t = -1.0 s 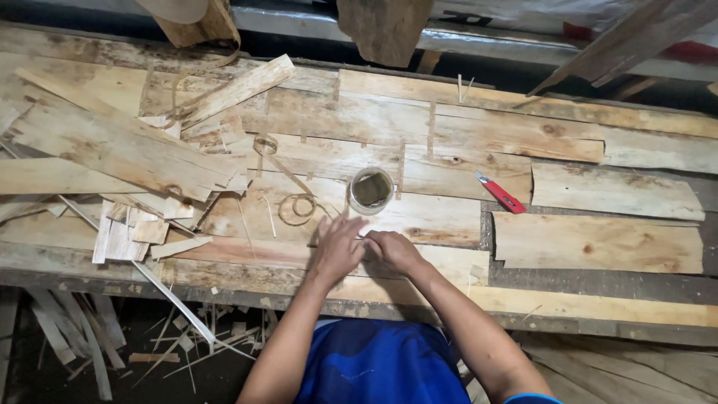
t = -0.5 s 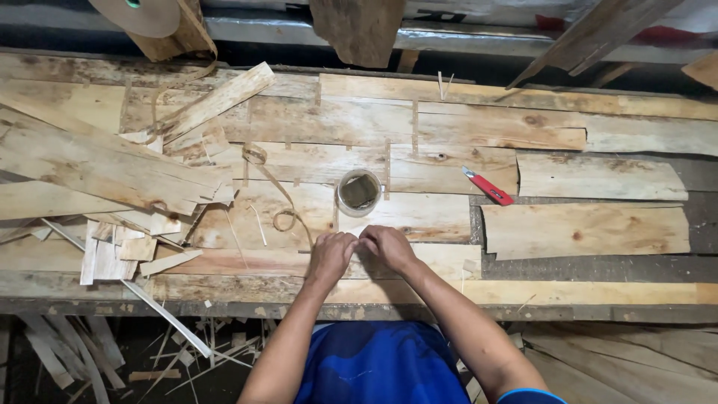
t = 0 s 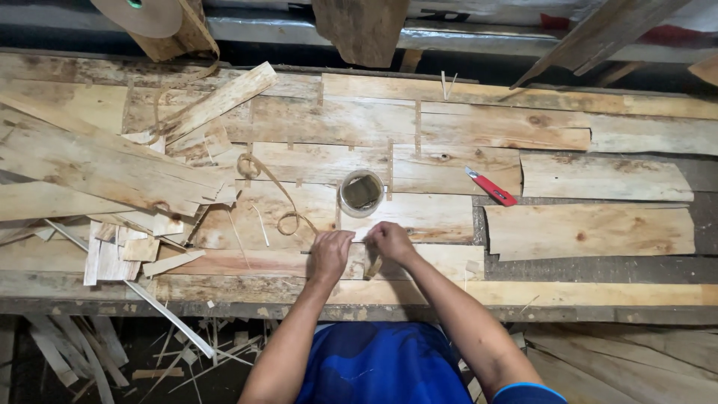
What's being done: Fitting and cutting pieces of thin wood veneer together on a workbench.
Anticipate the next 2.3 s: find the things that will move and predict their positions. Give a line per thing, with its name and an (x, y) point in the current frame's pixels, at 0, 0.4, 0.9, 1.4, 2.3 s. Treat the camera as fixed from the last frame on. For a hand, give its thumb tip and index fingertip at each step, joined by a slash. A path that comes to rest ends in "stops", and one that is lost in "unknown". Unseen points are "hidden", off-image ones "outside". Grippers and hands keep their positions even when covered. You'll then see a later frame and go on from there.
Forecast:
short piece of brown paper tape: (374, 265) (376, 245) (427, 232) (498, 236) (481, 216)
left hand: (352, 238)/(352, 235) (338, 216)/(331, 200) (433, 245)/(432, 246) (505, 254)/(503, 259) (494, 219)/(487, 215)
right hand: (373, 232)/(370, 237) (396, 220)/(391, 219) (432, 228)/(431, 227) (502, 226)/(502, 222) (513, 207)/(518, 192)

